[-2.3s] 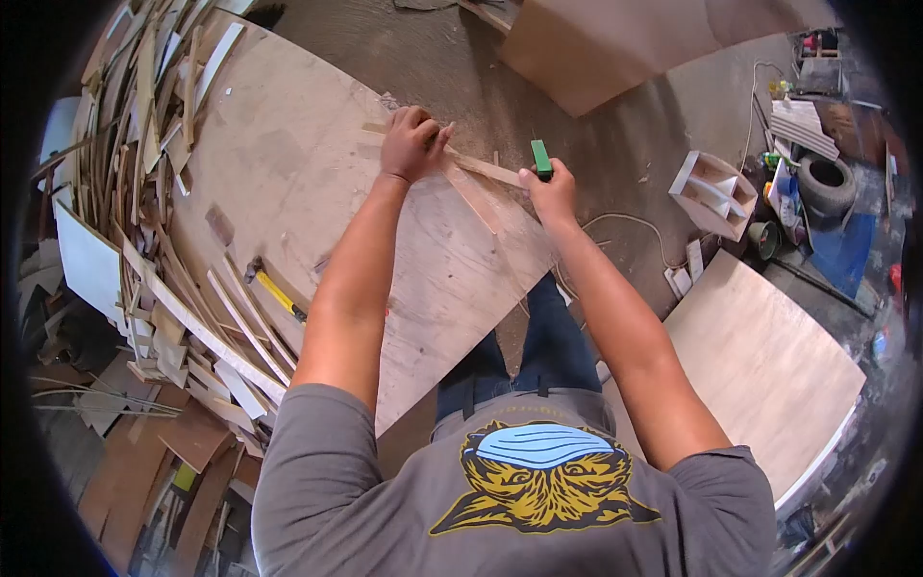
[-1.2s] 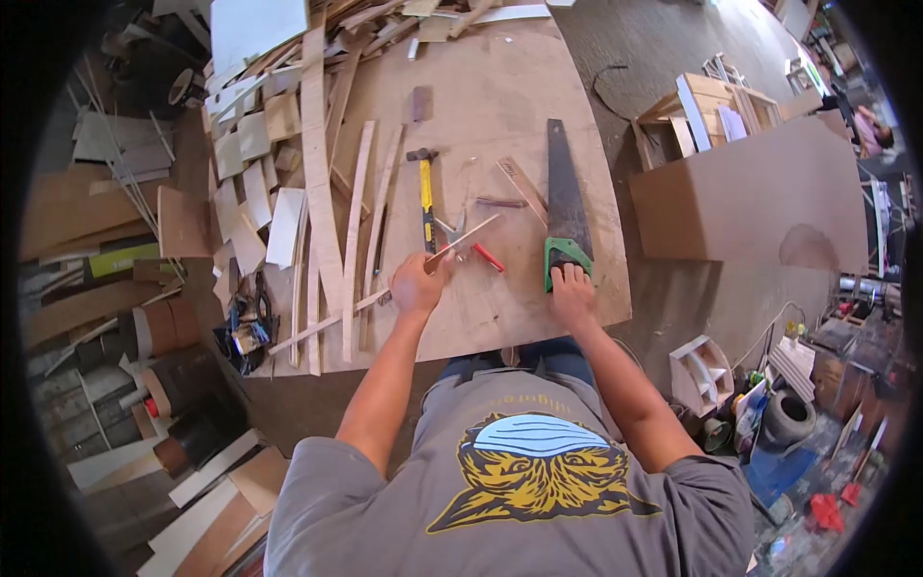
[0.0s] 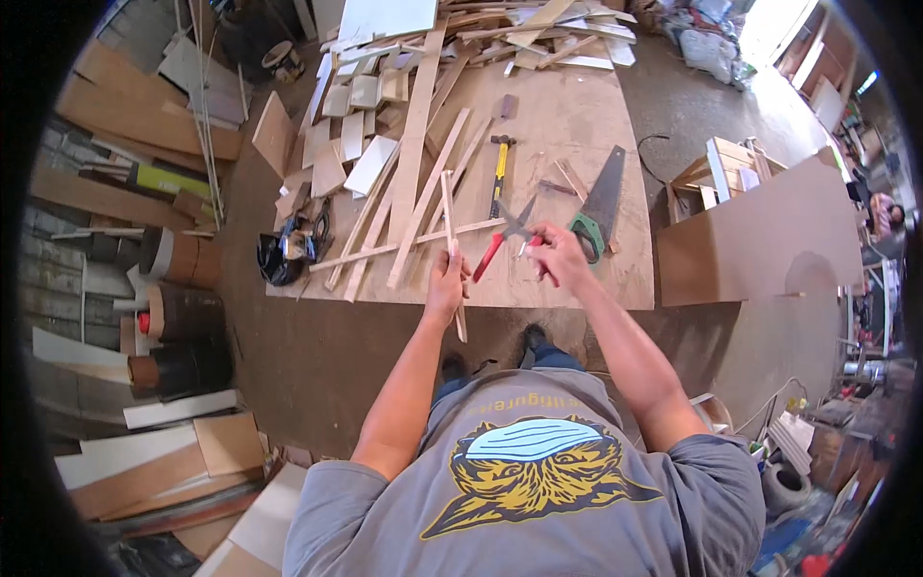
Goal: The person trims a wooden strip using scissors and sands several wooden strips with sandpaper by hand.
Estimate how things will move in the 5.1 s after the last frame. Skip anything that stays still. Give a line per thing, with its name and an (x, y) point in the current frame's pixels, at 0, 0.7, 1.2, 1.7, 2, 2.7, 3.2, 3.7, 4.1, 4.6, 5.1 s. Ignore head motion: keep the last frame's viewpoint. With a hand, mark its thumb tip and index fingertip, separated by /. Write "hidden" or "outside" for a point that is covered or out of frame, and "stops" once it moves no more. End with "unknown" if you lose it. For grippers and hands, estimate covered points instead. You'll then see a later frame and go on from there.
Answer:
wooden strip with a dark patterned end: (453, 254) (412, 292) (399, 307) (390, 312) (391, 320) (392, 320) (389, 309) (409, 303) (453, 255) (475, 231) (476, 246)
red-handled scissors: (513, 232) (442, 281) (426, 303) (426, 302) (417, 300) (414, 293) (415, 283) (498, 295) (517, 232) stops
narrow folded brown sandpaper: (558, 188) (558, 188) (558, 188) (558, 188) (558, 188) (558, 188) (558, 188) (558, 188) (558, 188) (537, 184) (509, 180)
left hand: (454, 250)/(464, 260) (425, 307)/(430, 291) (396, 314)/(412, 312) (393, 316)/(396, 328) (393, 324)/(404, 328) (392, 326)/(409, 323) (391, 314)/(400, 318) (415, 306)/(409, 310) (458, 254)/(456, 264) (470, 222)/(482, 240) (476, 231)/(494, 245)
right hand: (529, 249)/(527, 237) (408, 298)/(430, 274) (413, 303)/(406, 300) (405, 316)/(424, 283) (389, 312)/(427, 283) (387, 306)/(424, 284) (393, 291)/(407, 289) (483, 295)/(509, 297) (511, 238)/(530, 237) (558, 194)/(561, 183) (503, 181)/(512, 188)

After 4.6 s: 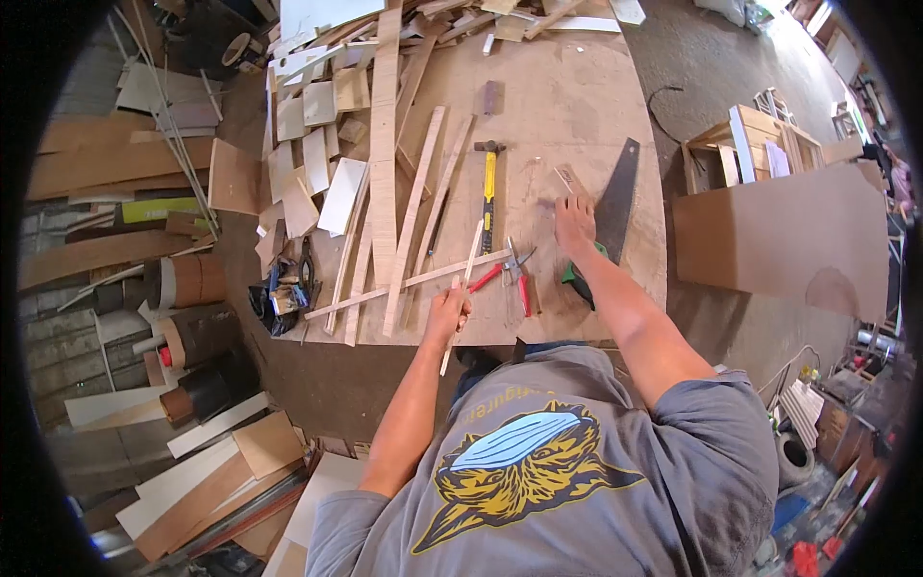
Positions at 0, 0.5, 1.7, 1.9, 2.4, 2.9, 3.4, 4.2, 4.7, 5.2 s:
wooden strip with a dark patterned end: (463, 288) (462, 334) (388, 434) (407, 439) (416, 437) (375, 426) (372, 426) (397, 407) (396, 435) (389, 428)
narrow folded brown sandpaper: (531, 220) (494, 239) (482, 401) (492, 396) (499, 395) (426, 424) (410, 428) (436, 420) (441, 428) (466, 429)
left hand: (456, 282)/(472, 296) (459, 325)/(482, 323) (408, 426)/(428, 410) (435, 429)/(454, 411) (448, 425)/(463, 410) (405, 422)/(427, 414) (391, 425)/(416, 416) (409, 399)/(432, 395) (415, 431)/(434, 413) (417, 428)/(430, 405)
right hand: (559, 217)/(563, 202) (486, 251)/(498, 251) (489, 424)/(488, 407) (500, 419)/(496, 402) (504, 416)/(504, 400) (433, 439)/(429, 428) (426, 445)/(423, 432) (451, 440)/(442, 431) (452, 447)/(446, 436) (464, 447)/(475, 430)

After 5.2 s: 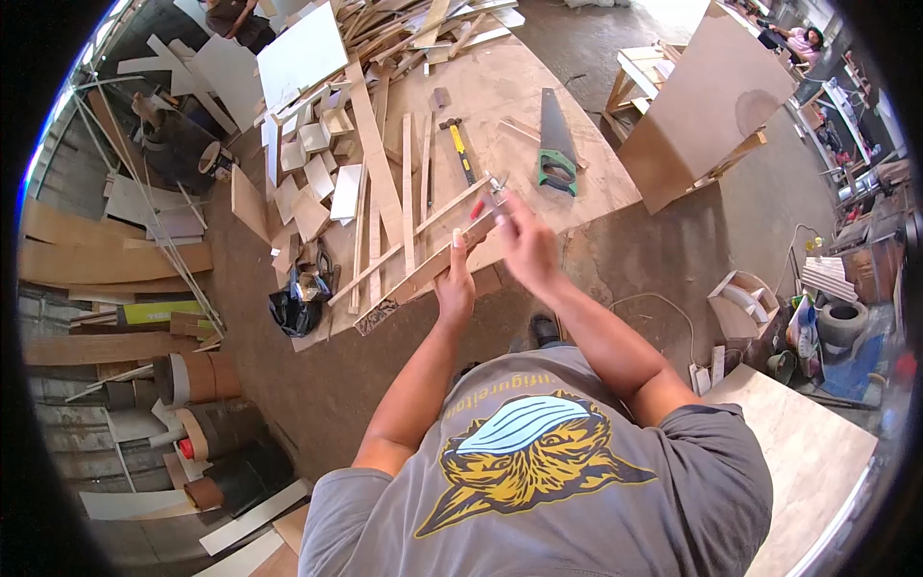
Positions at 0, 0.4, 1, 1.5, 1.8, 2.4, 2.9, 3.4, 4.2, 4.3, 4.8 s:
wooden strip with a dark patterned end: (431, 268) (451, 234) (448, 236) (461, 233) (461, 230) (456, 233) (470, 232) (473, 228) (477, 214) (480, 206) (468, 193)
narrow folded brown sandpaper: (499, 206) (534, 186) (479, 203) (486, 195) (470, 214) (455, 236) (462, 220) (470, 213) (472, 204) (436, 241) (474, 182)
left hand: (457, 238)/(464, 230) (422, 254)/(447, 237) (415, 252)/(441, 247) (425, 251)/(449, 246) (426, 245)/(451, 243) (417, 251)/(440, 243) (437, 240)/(454, 240) (427, 244)/(453, 255) (421, 241)/(450, 243) (414, 244)/(440, 241) (432, 257)/(451, 262)
right hand: (503, 216)/(506, 198) (532, 189)/(526, 192) (480, 227)/(471, 211) (495, 204)/(491, 192) (476, 227)/(468, 211) (465, 243)/(454, 230) (475, 225)/(476, 219) (476, 223)/(473, 211) (480, 221)/(475, 210) (457, 245)/(450, 233) (477, 192)/(473, 178)

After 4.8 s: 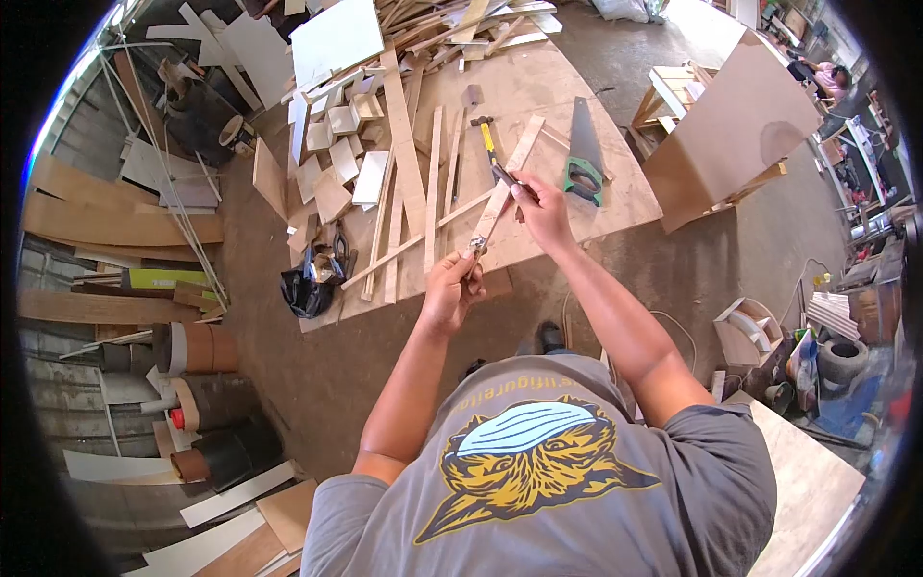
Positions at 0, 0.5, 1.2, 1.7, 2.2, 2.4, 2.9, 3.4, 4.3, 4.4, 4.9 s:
wooden strip with a dark patterned end: (503, 190) (488, 190) (494, 200) (498, 205) (502, 213) (498, 206) (478, 224) (484, 238) (480, 255) (479, 255) (479, 263)
narrow folded brown sandpaper: (509, 180) (476, 233) (488, 209) (504, 200) (519, 189) (517, 181) (482, 207) (479, 231) (496, 220) (508, 189) (505, 189)
left hand: (461, 250)/(478, 257) (455, 243)/(472, 253) (451, 251)/(466, 266) (453, 255)/(463, 269) (451, 263)/(464, 274) (454, 268)/(468, 282) (473, 239)/(488, 259) (479, 246)/(486, 269) (474, 267)/(477, 290) (475, 268)/(476, 290) (474, 280)/(480, 288)
right hand: (512, 190)/(508, 176) (495, 233)/(486, 216) (500, 222)/(487, 207) (510, 227)/(498, 206) (529, 202)/(521, 187) (522, 191)/(516, 174) (493, 222)/(484, 204) (504, 228)/(492, 215) (508, 227)/(491, 219) (516, 207)/(502, 195) (513, 192)/(504, 194)

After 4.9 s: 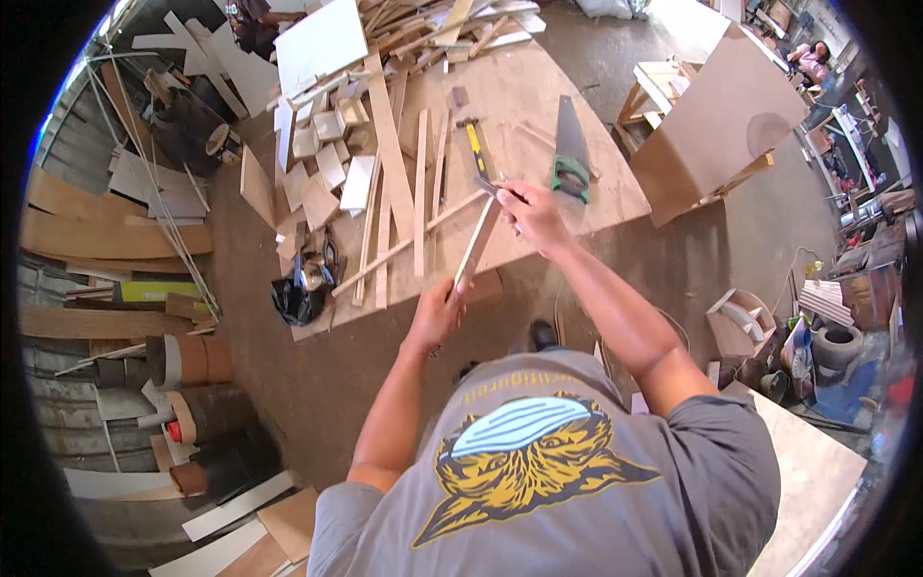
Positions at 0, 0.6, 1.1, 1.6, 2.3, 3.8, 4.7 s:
wooden strip with a dark patterned end: (469, 264) (460, 286) (454, 288) (452, 292) (448, 300) (458, 283) (461, 280)
narrow folded brown sandpaper: (492, 189) (488, 198) (491, 197) (441, 232) (453, 192) (483, 190) (492, 189)
left hand: (464, 281)/(470, 289) (467, 257)/(471, 290) (454, 249)/(469, 282) (442, 231)/(463, 256) (444, 238)/(460, 271) (447, 262)/(467, 290) (451, 268)/(481, 275)
right hand: (500, 192)/(491, 194) (504, 200)/(493, 193) (501, 204)/(493, 194) (470, 243)/(452, 233) (454, 204)/(453, 212) (480, 257)/(467, 246) (506, 199)/(499, 185)

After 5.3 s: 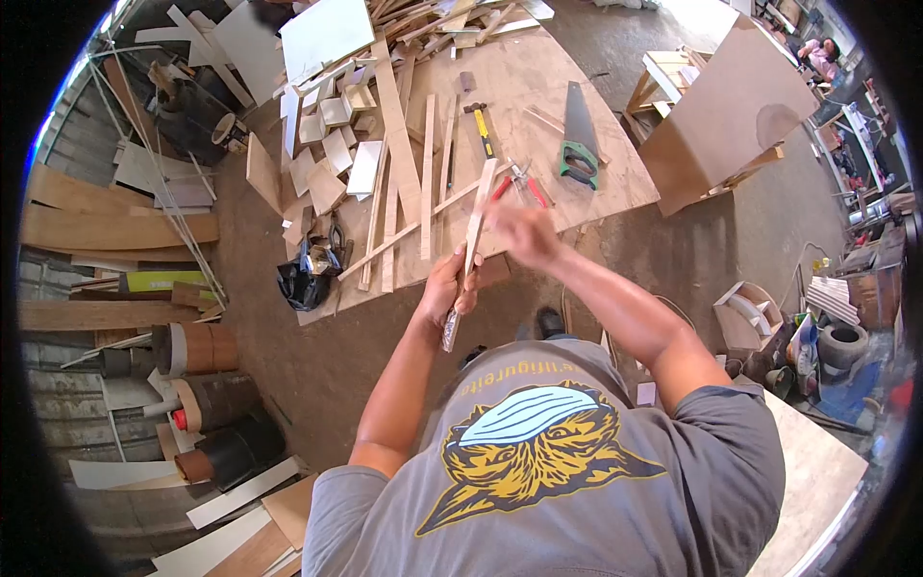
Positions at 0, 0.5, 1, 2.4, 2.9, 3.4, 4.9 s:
wooden strip with a dark patterned end: (469, 255) (468, 261) (471, 265) (475, 257) (456, 241) (407, 224) (452, 228)
narrow folded brown sandpaper: (487, 211) (479, 216) (483, 187) (471, 241) (499, 187) (481, 213) (473, 159)
left hand: (456, 246)/(479, 262) (455, 255)/(477, 270) (459, 255)/(480, 272) (464, 254)/(492, 247) (445, 240)/(467, 228) (387, 246)/(423, 211) (447, 236)/(456, 231)
right hand: (500, 208)/(486, 192) (492, 211)/(480, 199) (501, 199)/(489, 187) (495, 236)/(478, 222) (506, 202)/(504, 201) (490, 223)/(495, 217) (485, 170)/(474, 155)

